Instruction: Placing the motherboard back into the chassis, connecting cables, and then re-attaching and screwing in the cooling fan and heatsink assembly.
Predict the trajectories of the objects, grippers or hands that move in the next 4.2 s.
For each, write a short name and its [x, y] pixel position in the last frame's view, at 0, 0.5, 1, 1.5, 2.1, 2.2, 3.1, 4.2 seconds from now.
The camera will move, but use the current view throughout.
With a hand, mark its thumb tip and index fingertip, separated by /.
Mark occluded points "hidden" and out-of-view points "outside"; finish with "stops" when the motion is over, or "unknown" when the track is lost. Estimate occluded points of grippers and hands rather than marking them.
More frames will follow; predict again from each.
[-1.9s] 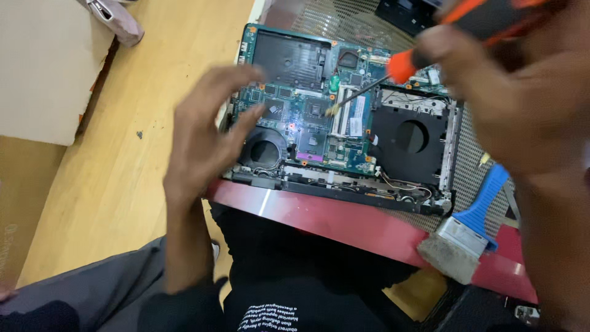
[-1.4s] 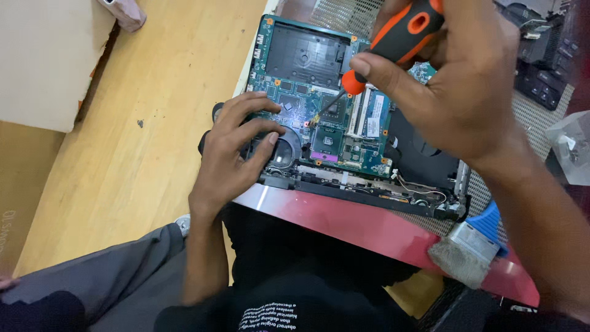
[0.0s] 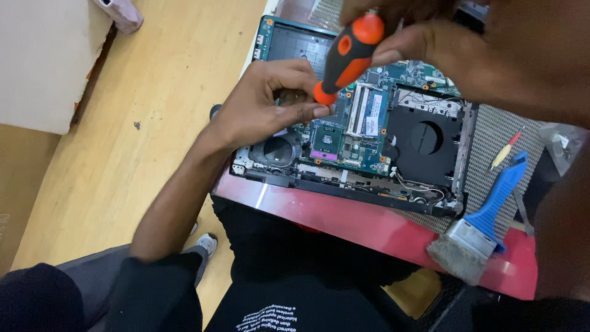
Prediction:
orange and black screwdriver: [341, 68] [336, 75] [329, 76] [324, 72] [309, 61] [246, 65] [271, 64] [308, 45]
left hand: [328, 114]/[333, 104] [328, 115]/[334, 104] [328, 117]/[332, 109] [328, 117]/[337, 102] [317, 113]/[283, 123] [297, 106]/[279, 94] [307, 95]/[295, 116] [344, 105]/[332, 127]
right hand: [382, 67]/[374, 40] [334, 72]/[366, 45] [346, 91]/[346, 54] [322, 61]/[345, 38] [323, 110]/[362, 37] [431, 80]/[483, 47] [588, 139]/outside [523, 140]/[529, 140]

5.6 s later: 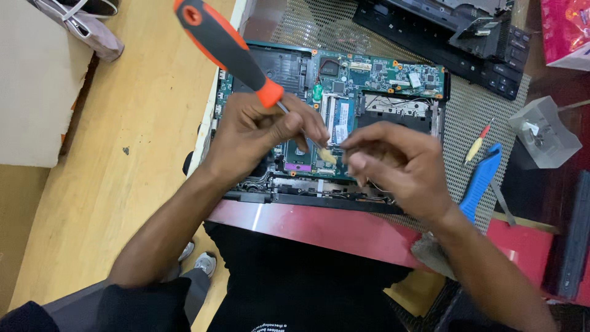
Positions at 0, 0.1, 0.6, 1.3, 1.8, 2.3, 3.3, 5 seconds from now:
orange and black screwdriver: [255, 79] [271, 90] [391, 87] [502, 107] [514, 166] [497, 244] [350, 25] [184, 78]
left hand: [303, 122]/[316, 135] [320, 134]/[328, 143] [365, 152]/[370, 147] [368, 180]/[376, 176] [374, 205]/[382, 198] [353, 196]/[368, 186] [264, 191]/[229, 136] [216, 112]/[216, 111]
right hand: [350, 158]/[343, 147] [333, 177]/[335, 153] [355, 167]/[365, 102] [405, 157]/[446, 96] [501, 171]/outside [491, 244]/outside [357, 19]/outside unknown

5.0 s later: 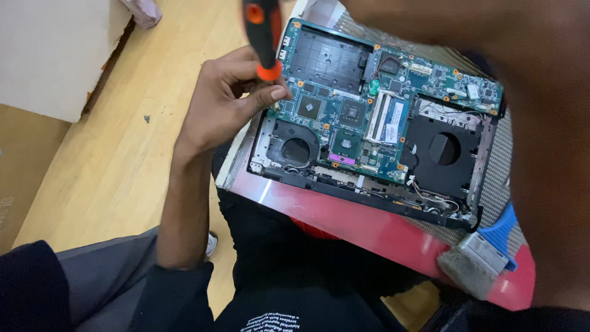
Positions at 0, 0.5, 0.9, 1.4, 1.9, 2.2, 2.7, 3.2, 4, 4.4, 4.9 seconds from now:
orange and black screwdriver: [265, 51] [273, 57] [272, 62] [246, 34] outside outside outside outside outside outside [562, 174]
left hand: [288, 90]/[287, 89] [291, 93]/[293, 95] [289, 93]/[291, 95] [279, 93]/[264, 106] [263, 58]/[269, 43] [299, 84]/[307, 74] outside outside outside [530, 29]/[536, 47] [470, 88]/[476, 71]

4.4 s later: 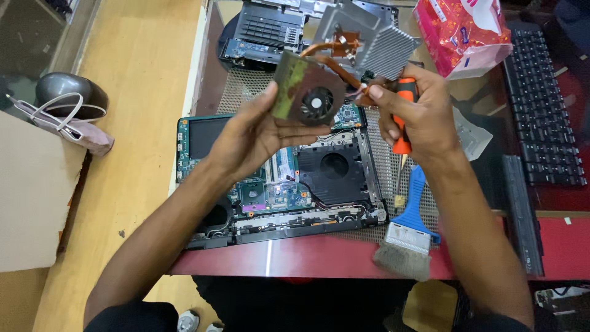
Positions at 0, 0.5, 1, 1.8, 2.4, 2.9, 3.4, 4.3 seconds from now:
orange and black screwdriver: [403, 142] [385, 156] [402, 156] [366, 147] [332, 179] [306, 192] [292, 192] [278, 200]
cooling fan and heatsink assembly: [341, 66] [310, 61] [325, 81] [157, 144] [199, 153] [203, 185] [201, 186] [191, 183]
left hand: [274, 89]/[312, 87] [289, 126]/[296, 111] [238, 120]/[253, 101] [151, 172]/[144, 153] [171, 158]/[180, 143] [192, 156]/[199, 145] [200, 243]/[174, 153] [193, 240]/[185, 164]
right hand: [373, 87]/[394, 96] [349, 112]/[347, 96] [349, 130]/[355, 113] [307, 123]/[299, 116] [271, 165]/[270, 156] [246, 166]/[243, 160] [243, 170]/[258, 165] [232, 183]/[237, 194]

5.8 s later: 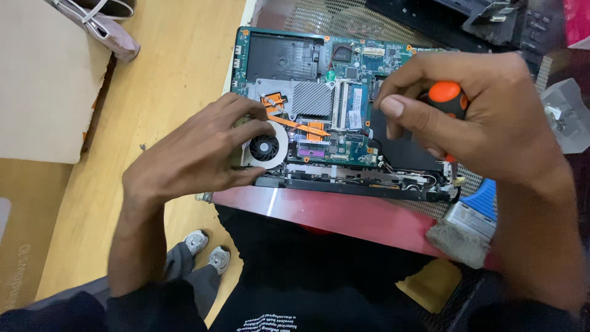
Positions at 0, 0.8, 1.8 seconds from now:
orange and black screwdriver: [448, 115] [414, 133] [355, 153]
cooling fan and heatsink assembly: [286, 120] [273, 124] [280, 122]
left hand: [268, 176]/[274, 131] [225, 136]/[223, 124] [241, 170]/[227, 116]
right hand: [385, 102]/[382, 104] [369, 143]/[361, 120] [333, 152]/[325, 121]

